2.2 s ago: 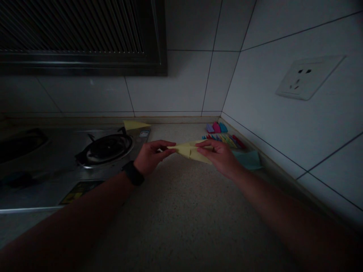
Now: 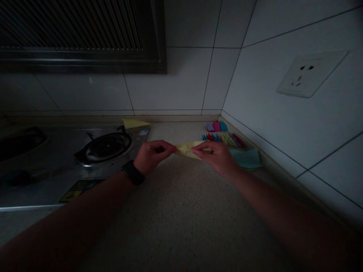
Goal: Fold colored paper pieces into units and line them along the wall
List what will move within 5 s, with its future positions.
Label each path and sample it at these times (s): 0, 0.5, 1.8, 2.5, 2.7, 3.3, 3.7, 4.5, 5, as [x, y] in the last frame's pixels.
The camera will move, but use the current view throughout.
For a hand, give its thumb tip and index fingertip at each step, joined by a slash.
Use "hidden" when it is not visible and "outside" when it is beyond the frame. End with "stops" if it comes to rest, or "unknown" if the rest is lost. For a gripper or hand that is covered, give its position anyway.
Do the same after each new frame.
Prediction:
yellow paper airplane: [188, 150] [188, 149] [190, 146] [190, 142] [191, 142] [191, 147] [192, 149] [177, 151] [158, 155]
left hand: [174, 150]/[175, 149] [173, 149]/[174, 148] [169, 142]/[171, 140] [169, 143]/[169, 135] [172, 146]/[170, 135] [170, 142]/[172, 138] [170, 144]/[173, 144] [162, 144]/[163, 139] [164, 146]/[166, 141]
right hand: [193, 152]/[192, 151] [194, 151]/[192, 149] [200, 144]/[199, 142] [201, 143]/[202, 138] [202, 143]/[201, 140] [201, 146]/[198, 142] [206, 143]/[199, 142] [205, 141]/[201, 140] [198, 152]/[195, 150]

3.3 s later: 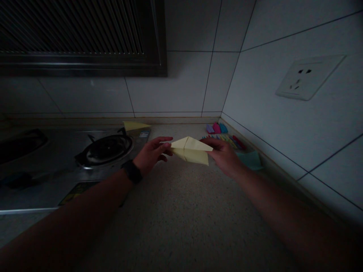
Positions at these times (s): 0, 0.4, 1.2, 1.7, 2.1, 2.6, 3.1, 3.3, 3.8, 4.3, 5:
yellow paper airplane: [191, 150] [192, 151] [178, 153] [159, 157] [170, 157] [186, 158] [201, 149] [219, 148] [239, 158] [240, 160] [231, 164]
left hand: [170, 145]/[172, 140] [171, 147]/[173, 147] [162, 147]/[163, 141] [165, 148]/[166, 143] [167, 150]/[168, 145] [168, 148]/[168, 146] [172, 150]/[175, 144] [174, 153]/[176, 148] [174, 158]/[178, 155] [174, 159]/[178, 158] [175, 160]/[178, 161]
right hand: [202, 148]/[199, 145] [207, 145]/[200, 144] [206, 144]/[202, 142] [199, 154]/[195, 152] [201, 151]/[197, 149] [198, 151]/[197, 149] [213, 143]/[211, 142] [231, 140]/[228, 140] [250, 148]/[248, 151] [249, 154]/[243, 152] [239, 163]/[232, 163]

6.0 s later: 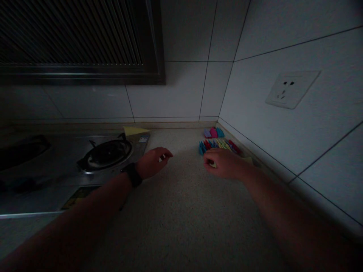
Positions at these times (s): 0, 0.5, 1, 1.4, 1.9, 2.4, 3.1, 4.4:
yellow paper airplane: [133, 131] [133, 131] [144, 126] [183, 119] [191, 168] [185, 164] [176, 152] [188, 148]
right hand: [208, 164]/[210, 166] [209, 160]/[211, 163] [210, 160]/[211, 162] [207, 161]/[207, 163] [206, 159]/[202, 150] [204, 157]/[199, 152] [194, 163]/[196, 165] [193, 169]/[191, 172]

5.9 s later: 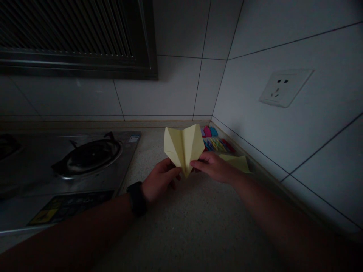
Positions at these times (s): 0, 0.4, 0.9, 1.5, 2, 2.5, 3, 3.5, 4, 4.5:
yellow paper airplane: [184, 147] [184, 147] [184, 146] [186, 145] [187, 144] [188, 144] [190, 144] [192, 145] stops
right hand: [190, 164]/[188, 168] [191, 163]/[189, 167] [191, 162]/[189, 166] [191, 162]/[189, 166] [190, 165]/[188, 168] [192, 163]/[191, 168] [203, 148]/[204, 162] [211, 142]/[204, 145] [210, 144]/[205, 143] [208, 145]/[206, 147]

